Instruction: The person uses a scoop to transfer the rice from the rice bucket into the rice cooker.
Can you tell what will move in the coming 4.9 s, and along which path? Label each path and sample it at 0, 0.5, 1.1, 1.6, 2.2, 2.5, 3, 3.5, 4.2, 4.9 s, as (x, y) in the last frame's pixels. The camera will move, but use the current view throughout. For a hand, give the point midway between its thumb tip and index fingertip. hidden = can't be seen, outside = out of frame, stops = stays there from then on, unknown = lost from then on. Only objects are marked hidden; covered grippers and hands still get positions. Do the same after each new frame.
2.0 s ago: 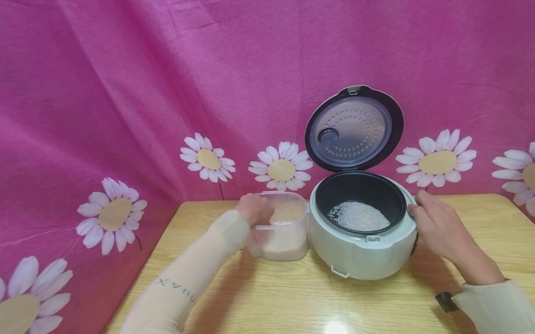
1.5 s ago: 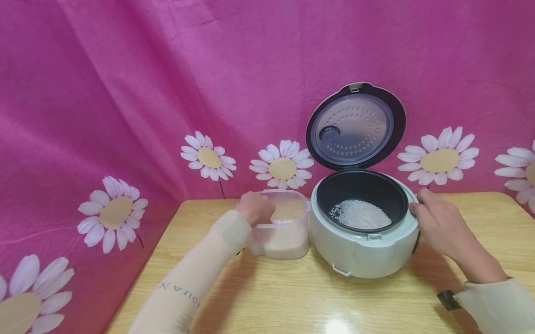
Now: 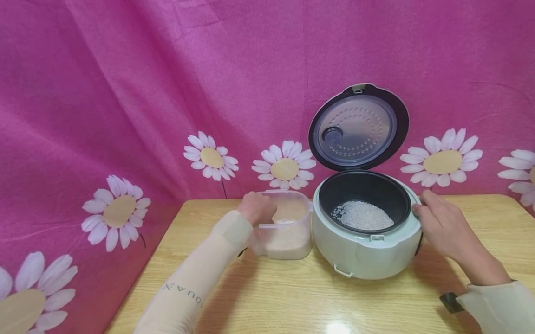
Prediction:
red plastic rice scoop: hidden (269, 237) (270, 238) (275, 239) (282, 235) (284, 233) (288, 226) (291, 223) (292, 217) (289, 212)
left hand: (270, 217) (274, 219) (275, 219) (279, 221) (279, 219) (280, 219) (281, 216) (283, 217) (281, 212) (276, 207)

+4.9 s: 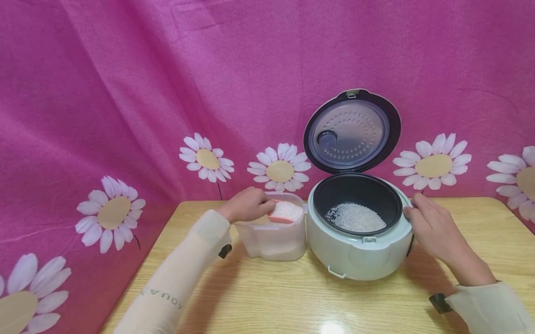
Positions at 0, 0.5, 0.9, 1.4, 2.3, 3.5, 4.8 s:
red plastic rice scoop: (284, 213) (282, 209) (279, 206) (278, 203) (296, 194) (312, 192) (315, 185)
left hand: (271, 208) (268, 205) (264, 202) (264, 201) (280, 191) (296, 185) (301, 175)

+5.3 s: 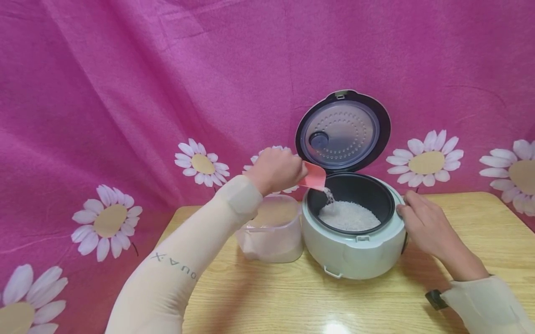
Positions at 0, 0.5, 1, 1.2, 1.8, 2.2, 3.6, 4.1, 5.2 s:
red plastic rice scoop: (312, 176) (313, 176) (301, 174) (295, 174) (283, 180) (273, 189) (261, 211) (256, 219) hidden
left hand: (297, 171) (297, 171) (285, 169) (279, 170) (266, 175) (258, 182) (250, 203) (252, 210) (250, 213)

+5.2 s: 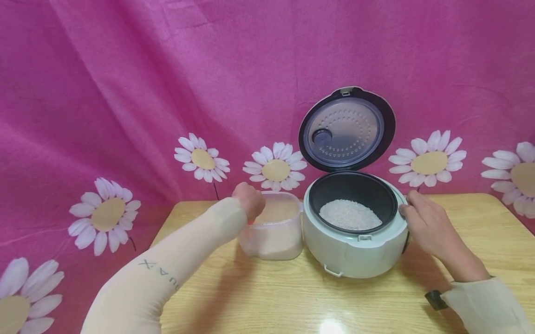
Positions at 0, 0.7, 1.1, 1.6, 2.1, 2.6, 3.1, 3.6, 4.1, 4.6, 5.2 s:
red plastic rice scoop: hidden (250, 238) (250, 239) (250, 240) (251, 240) (251, 241) (250, 241) (251, 240) (250, 239) (251, 240) (261, 239)
left hand: (251, 211) (255, 215) (257, 216) (257, 216) (258, 215) (257, 216) (257, 215) (257, 216) (257, 216) (259, 218) (269, 220)

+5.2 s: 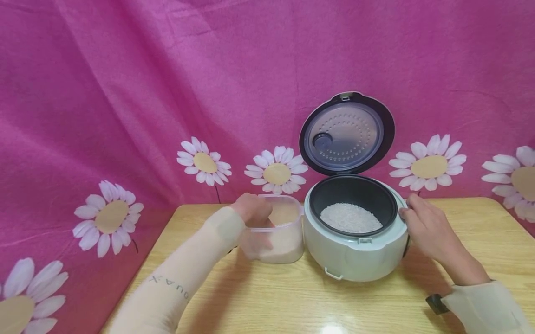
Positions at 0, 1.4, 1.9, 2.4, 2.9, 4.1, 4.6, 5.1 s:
red plastic rice scoop: (262, 241) (280, 231) (282, 231) (282, 231) (283, 232) (283, 231) (284, 228) (285, 221)

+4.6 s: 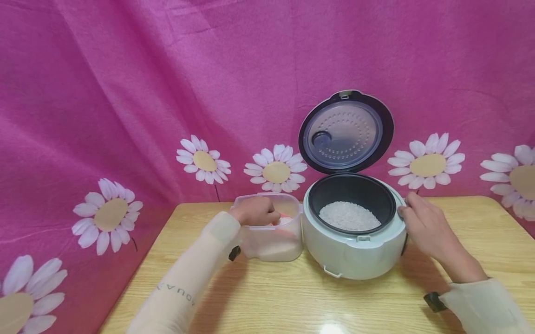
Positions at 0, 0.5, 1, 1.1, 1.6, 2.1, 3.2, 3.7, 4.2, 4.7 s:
red plastic rice scoop: (283, 226) (284, 219) (281, 214) (281, 213) (278, 208) (275, 205) (286, 192) (298, 190) (314, 191) (326, 191)
left hand: (277, 219) (277, 215) (272, 211) (270, 209) (265, 204) (262, 203) (270, 190) (282, 188) (295, 185) (309, 186)

